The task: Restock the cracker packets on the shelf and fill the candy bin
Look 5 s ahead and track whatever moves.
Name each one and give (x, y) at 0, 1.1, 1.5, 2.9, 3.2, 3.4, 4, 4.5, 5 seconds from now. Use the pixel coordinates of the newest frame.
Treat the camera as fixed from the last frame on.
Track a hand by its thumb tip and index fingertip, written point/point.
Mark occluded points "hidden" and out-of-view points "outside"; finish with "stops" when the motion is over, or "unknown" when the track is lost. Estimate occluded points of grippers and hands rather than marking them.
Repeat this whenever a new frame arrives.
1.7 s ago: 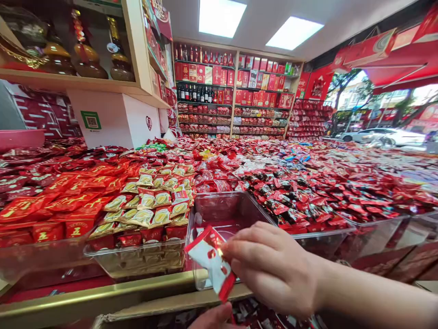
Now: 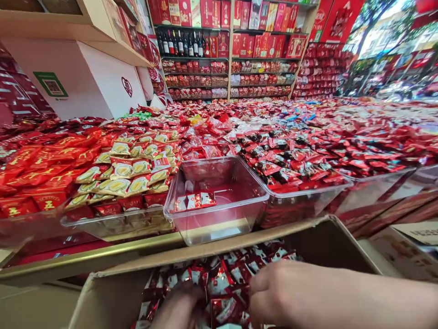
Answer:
red and white snack packet: hidden (216, 299) (216, 232) (218, 199) (220, 199) stops
right hand: (267, 325)/(264, 327) outside/(218, 303) (234, 246)/(230, 248) (227, 201)/(224, 203) (218, 199)/(211, 199) (217, 202)/(207, 202) (208, 192)/(211, 187) outside/(222, 325) (224, 318)/(226, 323)

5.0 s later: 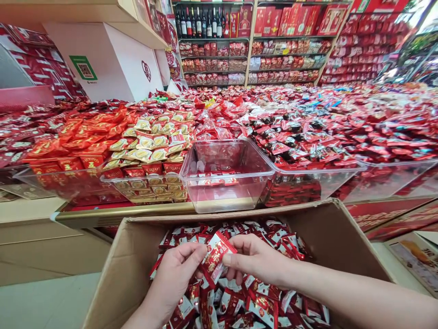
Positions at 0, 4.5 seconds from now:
right hand: (222, 257)/(223, 265) (234, 180)/(233, 179)

